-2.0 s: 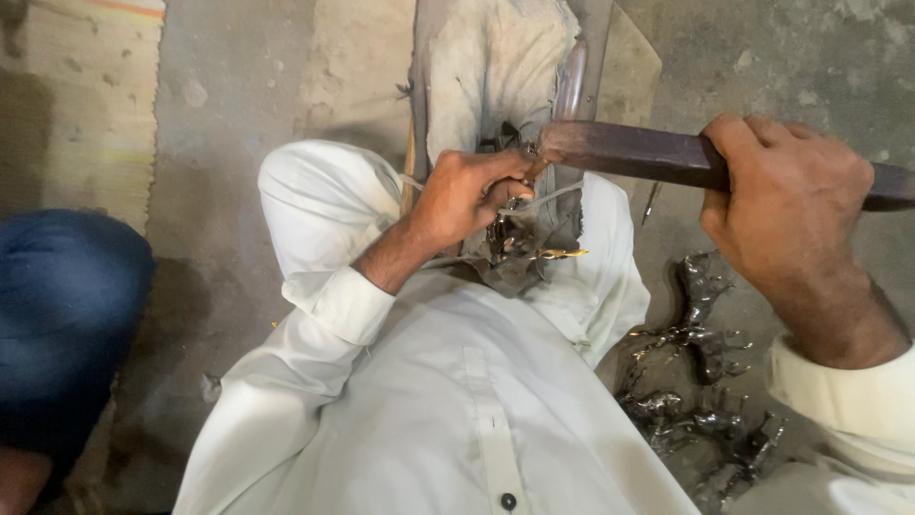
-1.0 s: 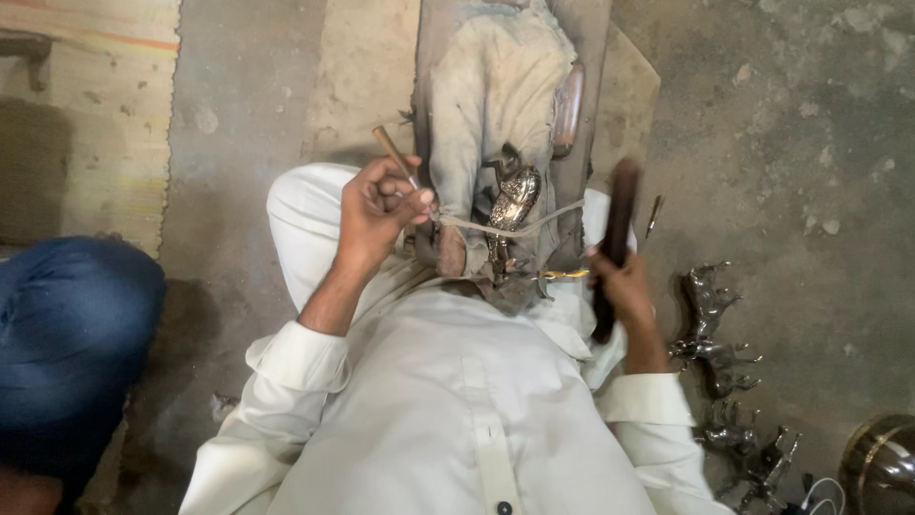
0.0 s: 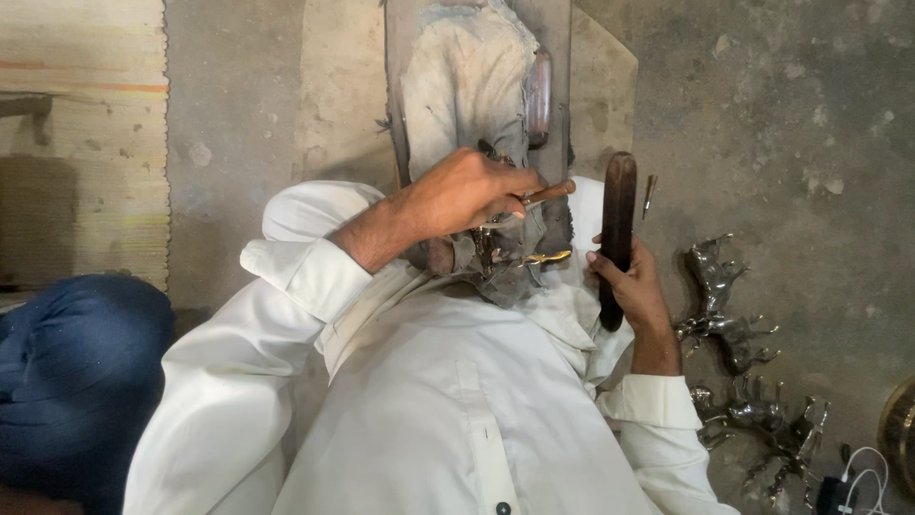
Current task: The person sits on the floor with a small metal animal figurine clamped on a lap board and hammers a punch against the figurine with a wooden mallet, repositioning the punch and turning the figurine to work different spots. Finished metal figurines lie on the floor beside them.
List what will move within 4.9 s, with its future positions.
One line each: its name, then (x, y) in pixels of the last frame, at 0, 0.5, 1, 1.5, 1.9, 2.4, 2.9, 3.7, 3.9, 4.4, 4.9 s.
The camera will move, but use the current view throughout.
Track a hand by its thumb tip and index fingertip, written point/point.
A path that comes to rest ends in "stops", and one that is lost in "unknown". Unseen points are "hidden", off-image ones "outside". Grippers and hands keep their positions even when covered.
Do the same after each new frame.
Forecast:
dark wooden stick mallet: (616, 240) (680, 227) (698, 218) (687, 228) (755, 231) (661, 223) (684, 215) (742, 213) (737, 218) (779, 209) (713, 207)
metal punch with brown handle: (535, 197) (538, 199) (541, 198) (542, 200) (543, 196) (542, 190) (541, 194) (546, 193) (548, 192) (550, 183) (552, 182)
left hand: (527, 213)/(534, 192) (518, 216)/(535, 192) (525, 214)/(536, 191) (510, 209)/(541, 192) (517, 205)/(543, 186) (533, 207)/(537, 185) (530, 210)/(540, 186) (528, 209)/(541, 187) (513, 202)/(539, 183) (537, 202)/(543, 177) (540, 201)/(544, 174)
right hand: (588, 253)/(597, 238) (662, 229)/(684, 212) (679, 227)/(689, 207) (686, 236)/(701, 217) (699, 235)/(720, 206) (638, 233)/(665, 217) (689, 224)/(693, 202) (701, 224)/(714, 204) (705, 230)/(717, 212) (714, 213)/(744, 201) (680, 210)/(706, 202)

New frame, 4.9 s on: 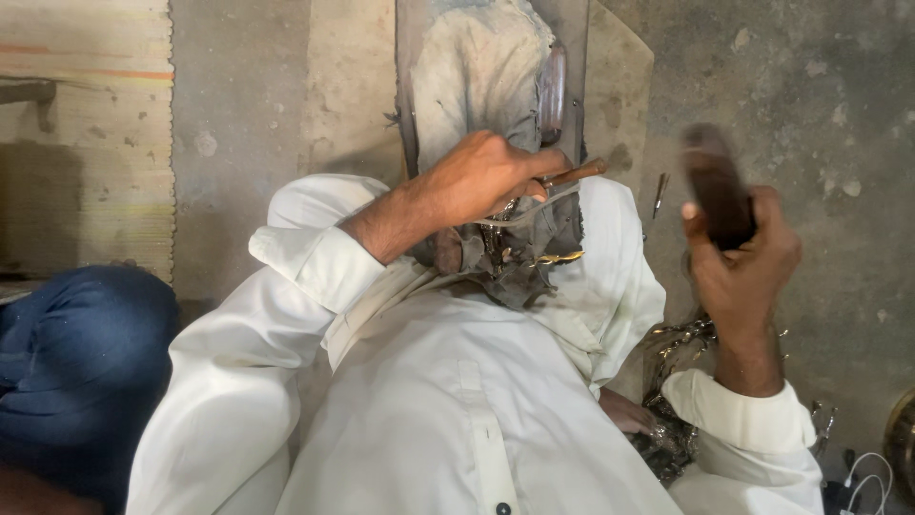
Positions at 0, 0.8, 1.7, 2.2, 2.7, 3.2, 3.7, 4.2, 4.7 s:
dark wooden stick mallet: (725, 209) (714, 201) (688, 200) (687, 197) (714, 189) (757, 179) (650, 189) (681, 172) (752, 148)
right hand: (691, 211)/(718, 203) (693, 193)/(719, 180) (673, 217)/(695, 201) (684, 203)/(699, 184) (684, 194)/(710, 178) (700, 196)/(715, 181) (631, 208)/(650, 194) (673, 181)/(696, 164) (682, 172)/(702, 165)

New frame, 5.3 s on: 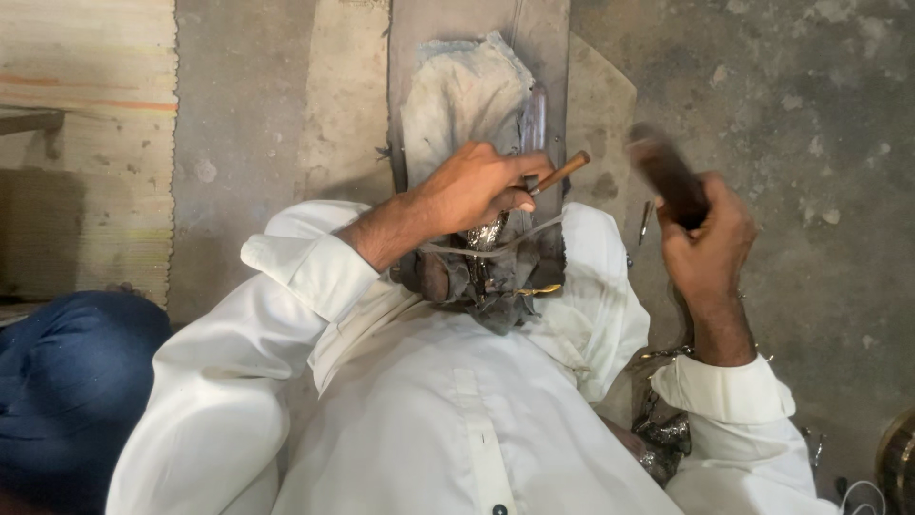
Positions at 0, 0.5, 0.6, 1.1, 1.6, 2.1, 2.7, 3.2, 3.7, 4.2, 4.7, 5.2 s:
dark wooden stick mallet: (681, 192) (669, 223) (647, 217) (667, 191) (684, 180) (670, 195) (665, 206) (630, 205) (664, 177) (683, 165) (715, 151) (667, 160)
metal punch with brown handle: (548, 182) (537, 165) (537, 161) (545, 182) (546, 183) (550, 182) (537, 157) (543, 176) (549, 173) (550, 176) (547, 173) (542, 167)
left hand: (533, 206)/(540, 180) (532, 191)/(538, 162) (533, 191)/(535, 157) (532, 211)/(536, 181) (532, 209)/(544, 179) (534, 209)/(544, 181) (534, 188)/(539, 162) (529, 203)/(536, 175) (538, 202)/(542, 177) (537, 208)/(541, 180) (532, 204)/(537, 178) (529, 194)/(531, 176)
right hand: (661, 201)/(683, 192) (662, 235)/(665, 206) (638, 241)/(647, 218) (640, 210)/(658, 190) (648, 200)/(667, 181) (657, 206)/(674, 182) (651, 222)/(658, 196) (611, 228)/(626, 211) (653, 196)/(669, 172) (652, 201)/(672, 178) (657, 195)/(675, 173) (640, 187)/(658, 165)

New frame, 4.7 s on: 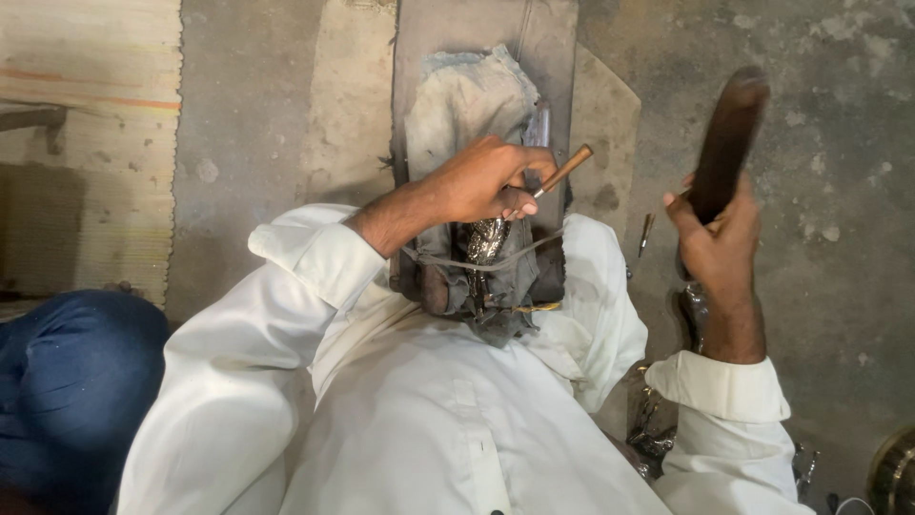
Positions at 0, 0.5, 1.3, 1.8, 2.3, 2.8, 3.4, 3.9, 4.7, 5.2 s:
dark wooden stick mallet: (719, 164) (671, 171) (683, 162) (672, 176) (589, 263) (596, 272) (579, 274) (569, 281) (535, 266) (511, 259)
metal punch with brown handle: (550, 182) (545, 176) (548, 179) (546, 176) (405, 204) (374, 225) hidden hidden (462, 182) (457, 185)
engraved metal animal figurine: (488, 236) (488, 236) (488, 236) (488, 236) (488, 236) (488, 236) (488, 236) (488, 236) (470, 215) (464, 212)
left hand: (534, 212)/(540, 186) (532, 202)/(534, 184) (533, 209)/(541, 184) (532, 204)/(533, 182) (414, 235)/(416, 227) (393, 231)/(386, 207) (451, 218)/(447, 208) (423, 210)/(417, 165) (491, 230)/(460, 191) (481, 227)/(459, 178)
right hand: (659, 206)/(678, 185) (643, 198)/(661, 176) (652, 207)/(670, 182) (653, 203)/(668, 180) (560, 277)/(566, 267) (568, 255)/(571, 258) (545, 255)/(552, 262) (542, 267)/(547, 271) (489, 291)/(511, 274) (470, 285)/(490, 266)

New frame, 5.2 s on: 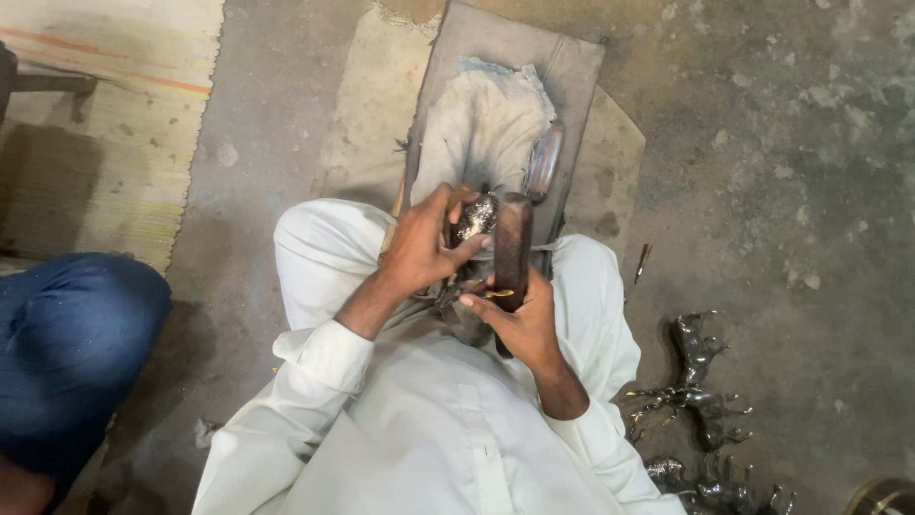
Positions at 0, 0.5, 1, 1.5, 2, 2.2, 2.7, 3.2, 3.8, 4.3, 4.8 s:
dark wooden stick mallet: (510, 275) (520, 281) (591, 288) (589, 268) (589, 292) (586, 292) (585, 295) (591, 292) (582, 255) (600, 196) (634, 146)
metal punch with brown handle: (466, 197) (467, 208) (414, 180) hidden hidden hidden (428, 200) (413, 194) (478, 174) (508, 170) (512, 173)
left hand: (485, 240)/(469, 191) (493, 247)/(475, 197) (432, 193)/(426, 189) (559, 286)/(597, 284) (612, 477)/(582, 465) (501, 409)/(468, 406) (432, 211)/(439, 187) (435, 212)/(427, 187) (491, 206)/(482, 175) (509, 196)/(496, 171) (511, 199)/(498, 173)
right hand: (468, 297)/(489, 280) (482, 296)/(496, 286) (571, 286)/(576, 274) (563, 268)/(569, 272) (568, 274)/(573, 276) (564, 275)/(569, 278) (561, 275)/(565, 278) (577, 280)/(570, 268) (564, 266)/(552, 248) (577, 230)/(583, 206) (627, 159)/(633, 146)

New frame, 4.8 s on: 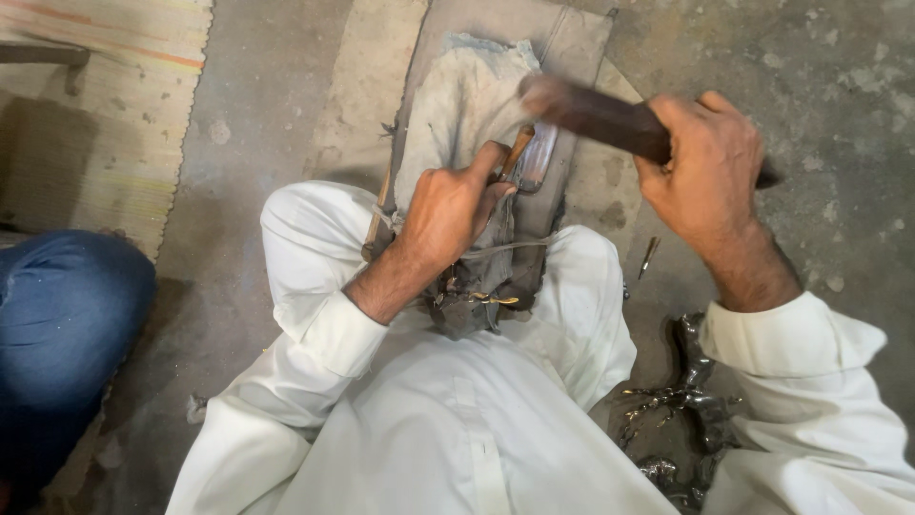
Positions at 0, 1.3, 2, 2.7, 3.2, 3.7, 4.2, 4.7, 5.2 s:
dark wooden stick mallet: (646, 132) (669, 140) (663, 146) (680, 149) (680, 147) (661, 149) (672, 165) (687, 172) (684, 170)
metal punch with brown handle: (513, 157) (511, 159) (517, 173) (518, 174) (512, 170) (515, 187) (519, 187) (514, 189) (507, 175)
left hand: (512, 185)/(499, 157) (511, 186)/(497, 159) (510, 198)/(503, 173) (512, 197)/(502, 172) (508, 191)/(499, 165) (507, 209)/(502, 182) (507, 208)/(503, 185) (510, 209)/(507, 182) (502, 201)/(496, 173)
right hand: (638, 145)/(644, 132) (660, 149)/(664, 130) (658, 149)/(668, 149) (658, 151)/(667, 138) (662, 154)/(671, 140) (645, 161)/(670, 154) (670, 168)/(668, 160) (676, 172)/(681, 165) (672, 172)/(674, 161)

